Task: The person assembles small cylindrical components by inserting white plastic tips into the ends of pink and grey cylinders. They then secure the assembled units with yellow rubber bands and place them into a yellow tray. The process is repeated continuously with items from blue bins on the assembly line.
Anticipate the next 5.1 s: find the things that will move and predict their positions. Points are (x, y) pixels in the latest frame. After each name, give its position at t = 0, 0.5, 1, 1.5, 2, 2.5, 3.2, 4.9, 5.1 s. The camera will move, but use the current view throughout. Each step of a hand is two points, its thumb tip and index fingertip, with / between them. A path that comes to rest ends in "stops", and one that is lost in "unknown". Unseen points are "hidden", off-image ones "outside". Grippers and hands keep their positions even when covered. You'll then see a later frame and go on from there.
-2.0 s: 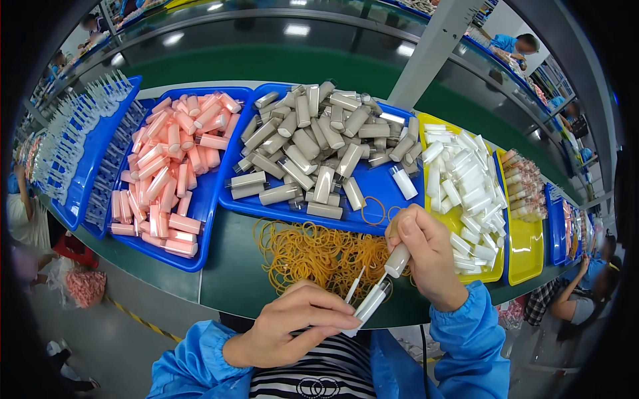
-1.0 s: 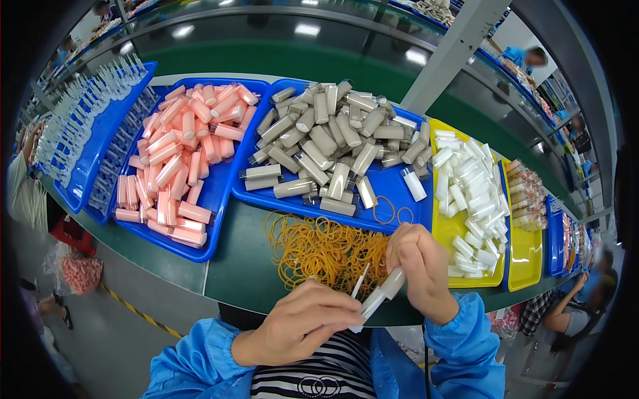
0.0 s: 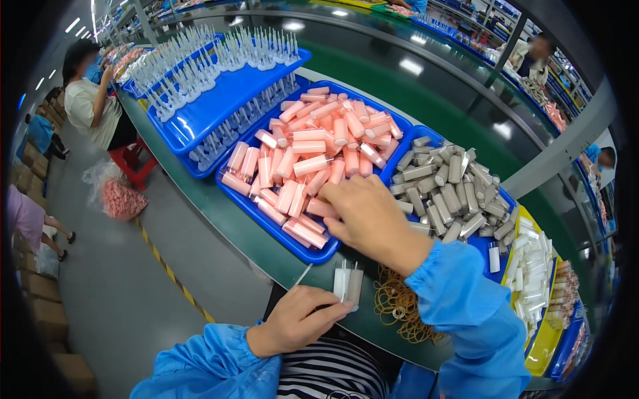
clear pronged plastic base: (348, 306) (389, 334) (406, 368) (412, 358) (423, 355) hidden hidden hidden hidden
white cylinder: (340, 283) (395, 302) (421, 340) (418, 330) (434, 332) (426, 333) (401, 340) (421, 307) (425, 314)
grey cylinder: (354, 286) (408, 313) (427, 352) (425, 342) (439, 336) (422, 331) (402, 324) (421, 295) (425, 301)
pink cylinder: (321, 207) (451, 292) (463, 321) (455, 334) (445, 349) (432, 341) (417, 330) (440, 299) (444, 305)
left hand: (336, 316)/(350, 304) (370, 339)/(406, 339) (387, 371)/(418, 379) (388, 366)/(419, 367) (426, 361)/(441, 303) (437, 347)/(441, 336) (411, 362)/(416, 347) (435, 312)/(437, 299) (438, 316)/(440, 305)
right hand: (329, 220)/(329, 196) (460, 286)/(454, 281) (472, 299)/(458, 308) (464, 309)/(455, 314) (445, 327)/(446, 326) (412, 362)/(441, 315) (442, 365)/(463, 326) (461, 330)/(461, 311) (459, 321)/(459, 313)

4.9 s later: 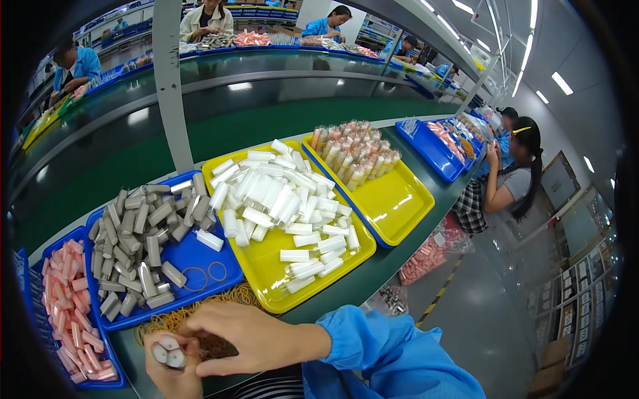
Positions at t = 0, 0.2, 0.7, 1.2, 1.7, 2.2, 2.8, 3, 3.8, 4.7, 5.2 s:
clear pronged plastic base: hidden hidden hidden hidden hidden hidden hidden hidden hidden (223, 368) (234, 385)
white cylinder: (174, 357) (182, 359) (154, 356) (162, 364) (142, 356) (206, 356) (131, 377) (198, 388) (171, 364) (232, 348) (238, 367)
grey cylinder: (160, 352) (167, 353) (139, 349) (145, 355) (129, 344) hidden hidden hidden hidden (220, 344) (227, 368)
pink cylinder: (170, 343) (177, 344) (147, 342) (156, 349) (141, 341) hidden hidden hidden (179, 354) hidden hidden
yellow rubber band: hidden (204, 334) (181, 336) (182, 310) (195, 342) (213, 355) (200, 292) hidden hidden (223, 346) (227, 365)
left hand: (196, 344)/(180, 338) (201, 345)/(186, 340) (179, 341)/(168, 342) (192, 349)/(178, 350) (181, 351)/(166, 348) (211, 358)/(202, 344) (158, 361)/(156, 351) (230, 374)/(176, 343) (191, 364)/(190, 335) (254, 376)/(212, 308) (248, 383)/(211, 338)
right hand: (202, 352)/(194, 332) (207, 339)/(206, 329) (205, 311)/(195, 316) (199, 308)/(186, 284) (250, 372)/(236, 368) (234, 380)/(192, 328) (221, 304)/(184, 270) (208, 361)/(180, 275) outside/(186, 356) (233, 339)/(211, 315) (233, 352)/(212, 326)

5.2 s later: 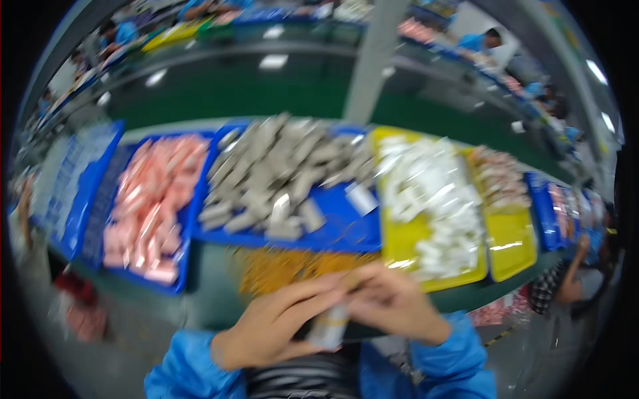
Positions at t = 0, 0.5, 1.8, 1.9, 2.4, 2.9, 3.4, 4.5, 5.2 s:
clear pronged plastic base: (323, 344) (321, 327) (371, 333) (372, 333) hidden hidden hidden hidden hidden
white cylinder: (333, 327) (334, 305) (385, 319) (386, 319) (524, 221) (524, 217) hidden hidden hidden
grey cylinder: (321, 325) (322, 299) (375, 311) (376, 312) (523, 217) (524, 215) hidden hidden hidden
yellow rubber band: (330, 322) (326, 311) (383, 313) (384, 314) (522, 219) hidden hidden hidden hidden
clear pronged plastic base: hidden hidden hidden hidden hidden hidden hidden (205, 264) (302, 316)
left hand: (329, 346)/(337, 291) (324, 326)/(321, 281) (369, 334)/(379, 301) (370, 335)/(381, 301) (330, 306)/(339, 282) (259, 292)/(260, 274) (126, 234)/(121, 218) (197, 275)/(192, 245) (294, 321)/(290, 304)
right hand: (347, 312)/(337, 280) (349, 309)/(343, 264) (397, 311)/(398, 278) (398, 311)/(398, 279) (530, 216)/(540, 210) (533, 216)/(542, 205) (424, 241)/(421, 227) (331, 236)/(334, 204) (348, 217)/(332, 216)

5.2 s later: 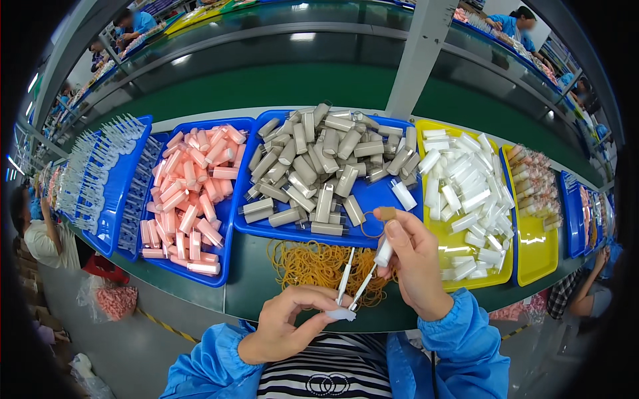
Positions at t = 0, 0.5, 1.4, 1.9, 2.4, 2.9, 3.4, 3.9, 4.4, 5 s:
clear pronged plastic base: (341, 313) (347, 315) (333, 297) (340, 299) (347, 308) (348, 312) (318, 315) (280, 308) (279, 296) (293, 316)
white cylinder: (384, 250) (372, 266) (337, 271) (343, 276) (348, 285) (346, 289) (304, 285) (264, 293) (263, 281) (282, 291)
grey cylinder: (353, 210) (353, 210) (355, 209) (388, 191) (381, 253) (368, 265) (313, 289) (274, 288) (276, 276) (301, 295)
pink cylinder: hidden hidden hidden hidden hidden hidden hidden hidden (209, 215) (299, 245)
left hand: (334, 316)/(332, 302) (332, 312)/(330, 307) (322, 299)/(323, 296) (330, 311)/(344, 298) (334, 321)/(355, 313) (334, 323)/(351, 316) (312, 316)/(302, 307) (284, 317)/(283, 303) (279, 309)/(282, 294) (286, 322)/(298, 314)
right hand: (392, 220)/(376, 215) (372, 249)/(374, 220) (364, 214)/(367, 201) (383, 203)/(393, 168) (375, 222)/(366, 220) (365, 236)/(355, 232) (310, 270)/(295, 253) (211, 202)/(215, 193) (206, 215)/(219, 207) (297, 235)/(293, 216)

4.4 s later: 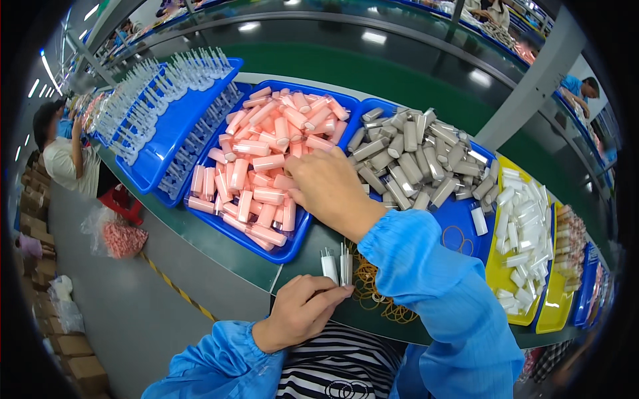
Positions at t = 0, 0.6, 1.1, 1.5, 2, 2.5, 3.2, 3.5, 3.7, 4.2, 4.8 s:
clear pronged plastic base: (341, 288) (362, 313) (378, 315) (385, 308) (385, 322) (384, 336) (386, 343) hidden hidden hidden hidden
white cylinder: (329, 268) (358, 285) (374, 288) (380, 280) (387, 289) (383, 313) (392, 320) (378, 303) (376, 282) (400, 299) (420, 300)
grey cylinder: (345, 267) (378, 292) (393, 298) (398, 290) hidden hidden (393, 303) (372, 293) (363, 272) (394, 290) (408, 295)
pink cylinder: (287, 183) (395, 241) (413, 264) (416, 280) (406, 302) (396, 323) (404, 308) (388, 288) (380, 262) (413, 289) (424, 282)
yellow rubber band: (452, 238) (452, 238) (452, 238) (452, 238) (452, 238) (452, 238) (452, 238) (451, 238) (444, 252) (452, 250) (465, 246)
left hand: (334, 302)/(349, 287) (348, 318)/(374, 312) (360, 321)/(390, 316) (367, 318)/(392, 314) (400, 325)/(393, 258) (392, 305)/(401, 308) (407, 329)/(407, 320) (400, 320)/(398, 298) (405, 288)/(398, 265) (415, 321)/(415, 297) (426, 309)/(436, 270)
right hand: (284, 181)/(300, 177) (402, 230)/(392, 210) (433, 241)/(419, 222) (417, 251)/(416, 255) (400, 291)/(407, 275) (390, 336)/(403, 285) (455, 243)/(458, 228) (458, 230)/(463, 228) (449, 259)/(460, 250) (416, 305)/(430, 260) (515, 228)/(508, 192)

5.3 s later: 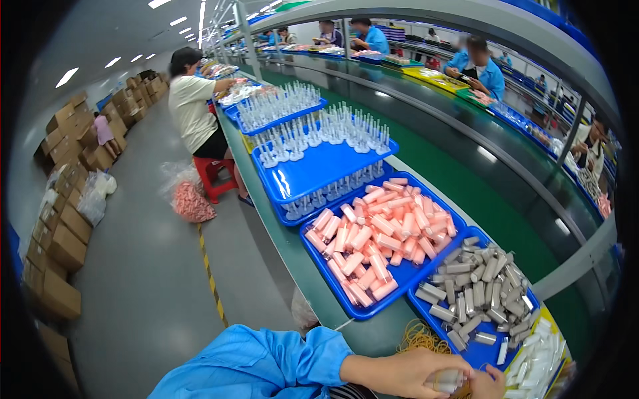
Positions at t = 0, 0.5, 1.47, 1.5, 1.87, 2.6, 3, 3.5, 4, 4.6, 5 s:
clear pronged plastic base: hidden hidden (432, 363) (433, 367) (427, 368) (504, 369) hidden hidden hidden hidden hidden
white cylinder: (446, 385) (457, 353) (448, 376) (448, 380) (441, 383) (501, 385) hidden hidden hidden hidden hidden
grey cylinder: (445, 376) (452, 346) (453, 366) (453, 370) (447, 373) (506, 381) hidden hidden hidden hidden hidden
pink cylinder: (459, 357) (469, 343) (459, 362) (459, 362) (456, 369) hidden hidden hidden hidden hidden hidden
yellow rubber band: hidden hidden (456, 369) (456, 372) (448, 376) (509, 383) hidden hidden hidden hidden hidden
clear pronged plastic base: hidden hidden hidden hidden hidden hidden hidden hidden hidden (293, 141) (359, 208)
white cylinder: hidden hidden hidden hidden hidden hidden hidden hidden outside (499, 398) (506, 390)
left hand: (445, 392)/(466, 369) (467, 370)/(475, 355) (426, 382)/(450, 347) (426, 382)/(450, 349) (421, 382)/(442, 353) (451, 398)/(459, 339) (438, 360)/(449, 334) (407, 337)/(414, 316) (350, 263)/(359, 248) (293, 155)/(295, 152) (345, 215)/(356, 198)
right hand: outside/(459, 375) (480, 397)/(493, 348) (454, 387)/(481, 361) (453, 390)/(480, 364) (439, 394)/(471, 371) outside/(512, 394) unknown

